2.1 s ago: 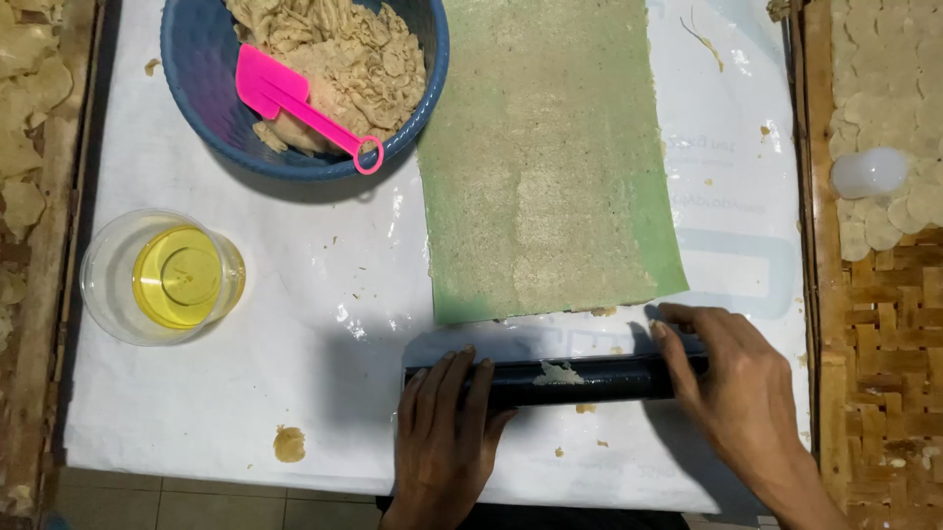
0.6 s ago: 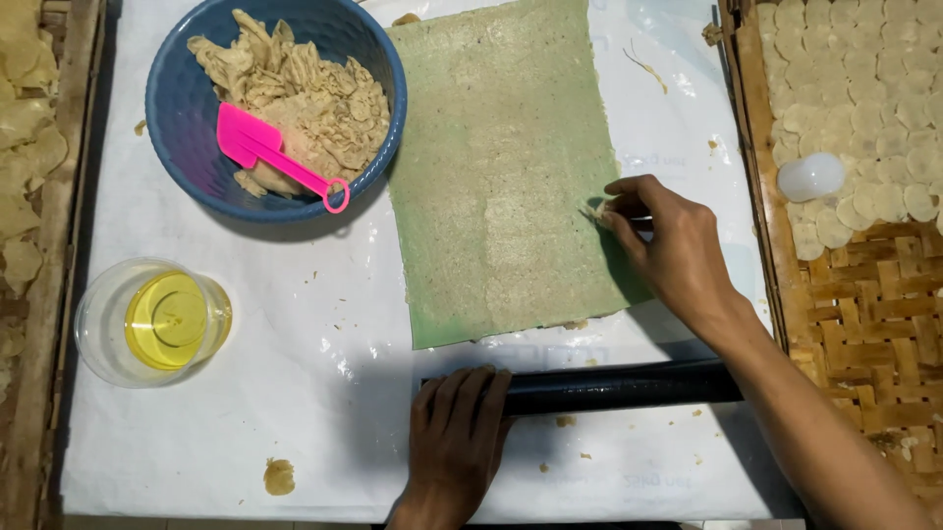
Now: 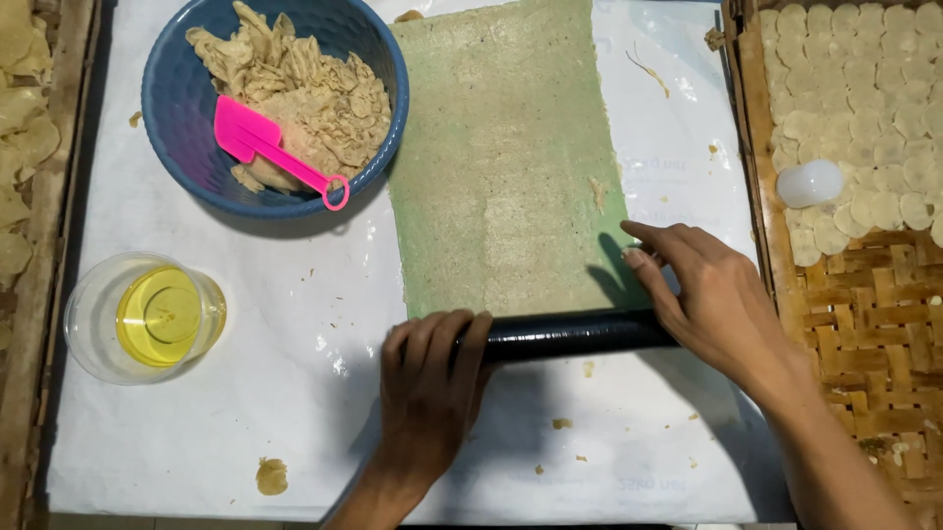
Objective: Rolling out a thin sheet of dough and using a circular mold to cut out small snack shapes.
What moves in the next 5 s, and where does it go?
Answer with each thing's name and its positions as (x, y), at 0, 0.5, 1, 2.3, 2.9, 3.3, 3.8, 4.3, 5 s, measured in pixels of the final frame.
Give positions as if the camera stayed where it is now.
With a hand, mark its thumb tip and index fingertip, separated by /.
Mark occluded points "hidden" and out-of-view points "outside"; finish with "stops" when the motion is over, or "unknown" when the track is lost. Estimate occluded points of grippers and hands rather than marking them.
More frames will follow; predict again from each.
black rolling pin: (567, 334) (549, 302) (566, 358) (578, 408) (582, 403) (590, 396) (573, 414) (556, 288) (564, 276)
green sheet with thin dough layer: (508, 169) (508, 169) (508, 169) (508, 169) (508, 169) (508, 169) (512, 182) (502, 213) (502, 213)
left hand: (501, 354)/(485, 315) (510, 346)/(475, 275) (510, 418)/(500, 364) (510, 443)/(494, 417) (516, 435)/(495, 409) (531, 430)/(514, 390) (510, 417)/(524, 382) (510, 307)/(514, 260) (533, 320)/(507, 242)
right hand: (634, 258)/(633, 223) (609, 278)/(619, 218) (635, 360)/(644, 303) (579, 447)/(553, 395) (609, 194)/(609, 180) (648, 233)/(643, 182) (637, 318)/(634, 300) (633, 284)/(650, 261) (623, 289)/(643, 224)

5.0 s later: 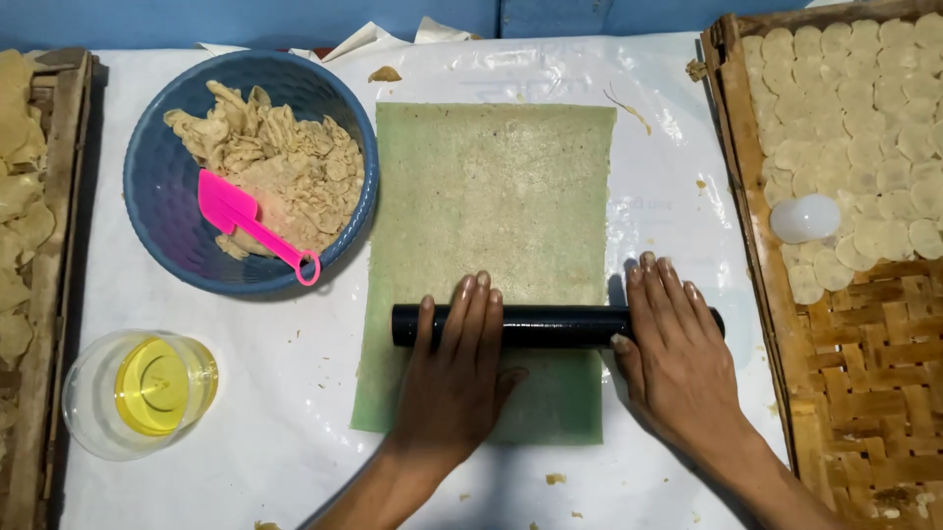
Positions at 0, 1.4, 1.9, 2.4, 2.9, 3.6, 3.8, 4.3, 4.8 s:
black rolling pin: (557, 325) (558, 258) (565, 348) (563, 356) (560, 314) (567, 397) (562, 348) (546, 278) (567, 381)
left hand: (529, 370)/(497, 295) (541, 218)/(494, 162) (531, 414)/(509, 348) (541, 414)/(517, 342) (557, 331)/(510, 258) (523, 426)/(536, 369) (539, 371)/(531, 322) (532, 232)/(492, 171) (548, 445)/(538, 395)
right hand: (619, 336)/(635, 271) (621, 197)/(639, 147) (636, 403)/(652, 335) (620, 403)/(640, 339) (607, 322)/(632, 254) (612, 427)/(625, 382) (615, 369)/(623, 330) (594, 242)/(603, 184) (670, 423)/(671, 382)

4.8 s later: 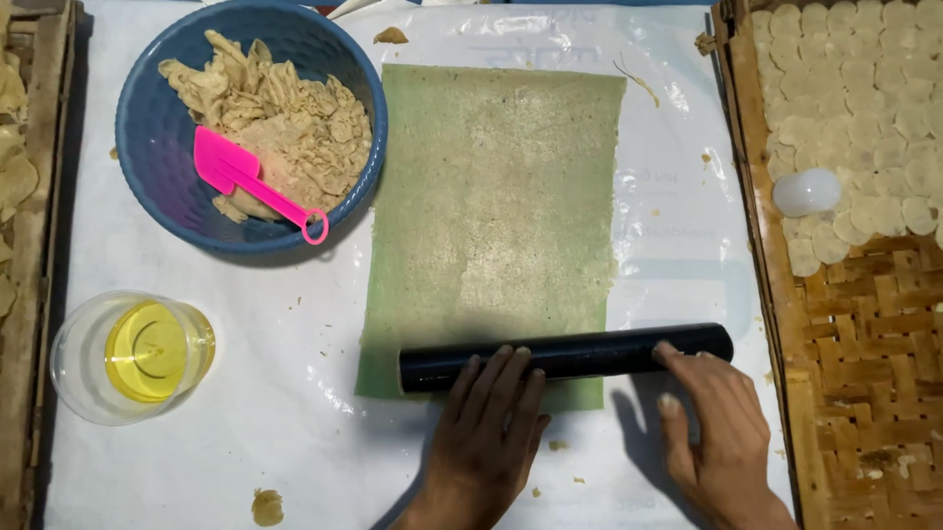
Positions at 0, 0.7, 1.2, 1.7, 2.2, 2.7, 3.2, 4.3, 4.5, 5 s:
black rolling pin: (566, 358) (568, 371) (570, 379) (568, 379) (562, 379) (553, 382) (552, 380) (548, 371) stops
left hand: (547, 421)/(537, 371) (548, 422)/(540, 376) (551, 436)/(542, 398) (550, 439)/(538, 409) (547, 437)/(537, 414) (544, 416)/(535, 407) (548, 415)/(532, 409) (541, 410)/(530, 398) stops
right hand: (667, 396)/(668, 356) (643, 304)/(645, 256) (623, 298)/(634, 291) (617, 290)/(616, 271) (603, 310)/(595, 291) (427, 233)/(419, 199) (310, 139)/(330, 154) (341, 160)/(332, 140) (337, 179)/(342, 166) (363, 188)/(347, 167)

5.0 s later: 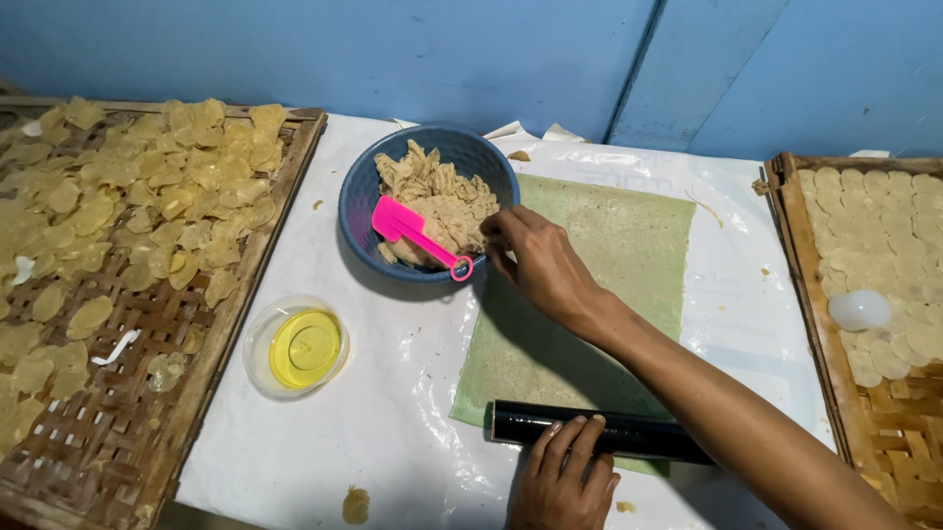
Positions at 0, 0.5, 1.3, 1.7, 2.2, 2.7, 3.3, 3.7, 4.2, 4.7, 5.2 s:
black rolling pin: (623, 434) (624, 436) (626, 436) (644, 439) (664, 466) (654, 434) (643, 374) (639, 384) (646, 351) (647, 370) (638, 321)
pinch of dough: hidden hidden (514, 263) (661, 352) (655, 395) (663, 397) stops
left hand: (614, 475)/(607, 460) (616, 478)/(607, 459) (617, 481)/(611, 461) (634, 485)/(617, 427) (644, 498)/(641, 451) (628, 444)/(648, 401) (649, 378)/(622, 322) (639, 402)/(620, 337) (648, 327)/(618, 271) (648, 375)/(619, 309) (627, 276)/(595, 234)
right hand: (498, 249)/(492, 232) (501, 261)/(480, 223) (523, 264)/(516, 217) (664, 361)/(655, 342) (665, 404)/(667, 398) (713, 401)/(716, 392) (694, 342)/(709, 294) (685, 368)/(706, 319) (705, 293)/(720, 264) (678, 364)/(699, 310) (664, 272)/(681, 235)

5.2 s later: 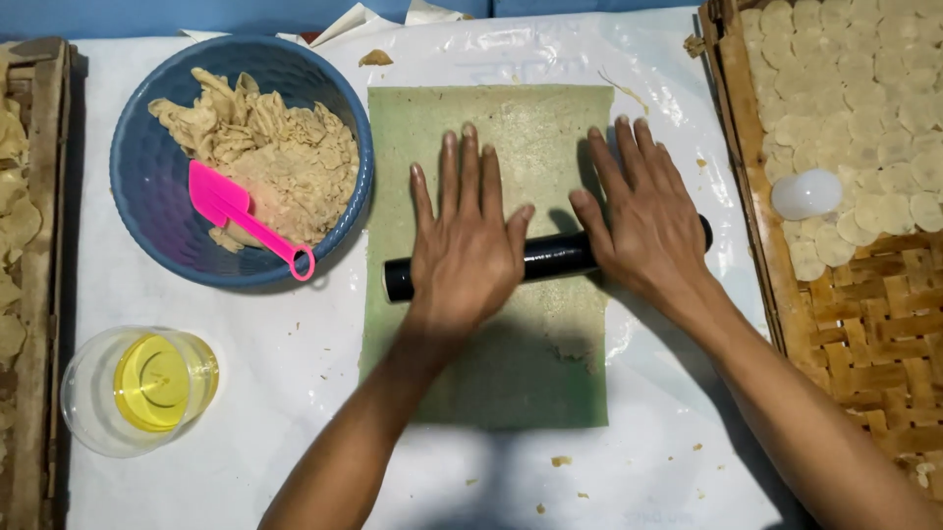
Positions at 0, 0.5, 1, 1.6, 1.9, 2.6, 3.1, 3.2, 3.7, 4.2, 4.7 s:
black rolling pin: (548, 258) (552, 282) (559, 327) (534, 310) (543, 330) (559, 322) (546, 326) (550, 338) (566, 381) (568, 402) (568, 417)
left hand: (528, 205)/(484, 149) (552, 260)/(504, 203) (567, 361)/(530, 280) (524, 337)/(504, 291) (533, 329)/(481, 265) (485, 339)/(514, 288) (534, 309)/(488, 247) (541, 342)/(492, 272) (535, 434)/(517, 373) (562, 476)/(528, 400) (554, 425)/(515, 355)
right hand: (572, 193)/(596, 130) (593, 238)/(601, 179) (632, 314)/(628, 251) (523, 224)/(532, 173) (537, 277)/(547, 212) (627, 263)/(633, 186) (589, 287)/(607, 220) (592, 310)/(609, 244) (620, 413)/(638, 351) (646, 445)/(641, 386) (613, 422)/(631, 359)

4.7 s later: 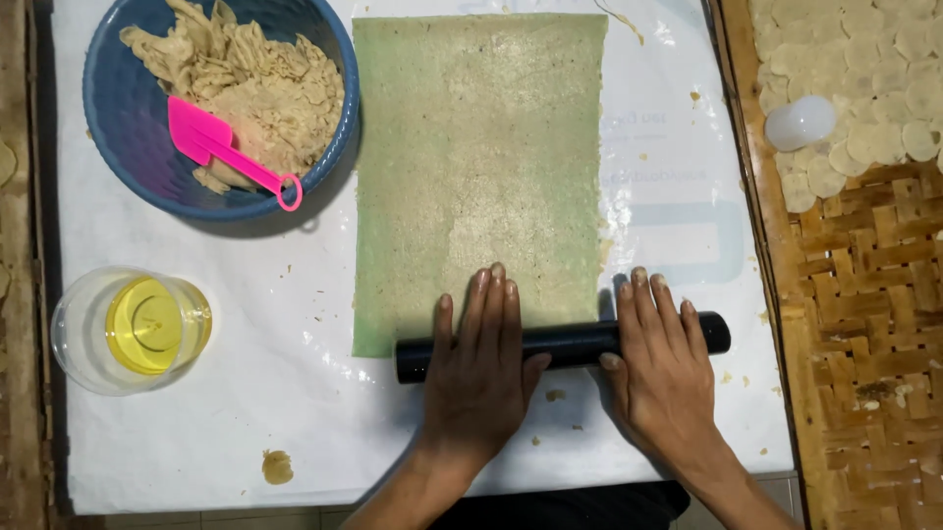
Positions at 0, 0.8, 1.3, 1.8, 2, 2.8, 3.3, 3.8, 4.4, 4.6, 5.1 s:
black rolling pin: (563, 346) (579, 419) (579, 417) (578, 408) (576, 400) (579, 406) (577, 403) (589, 405) (550, 292) (547, 297) (563, 356)
thin dough flake: hidden (596, 407) (589, 414) (575, 307) (577, 316) (577, 316) (577, 316) (577, 316) hidden hidden hidden
left hand: (549, 355)/(509, 286) (529, 447)/(517, 433) (523, 439)/(520, 426) (534, 427)/(536, 379) (543, 426)/(534, 363) (557, 431)/(537, 365) (555, 430)/(535, 372) (558, 431)/(537, 375) (534, 282)/(489, 213) (527, 281)/(483, 217) (536, 429)/(521, 376)
right hand: (608, 350)/(627, 287) (632, 421)/(618, 380) (616, 431)/(601, 403) (587, 324)/(575, 302) (626, 357)/(613, 308) (620, 350)/(601, 321) (622, 341)/(592, 313) (627, 338)/(620, 297) (605, 217)/(623, 152) (601, 231)/(624, 166) (637, 389)/(648, 327)

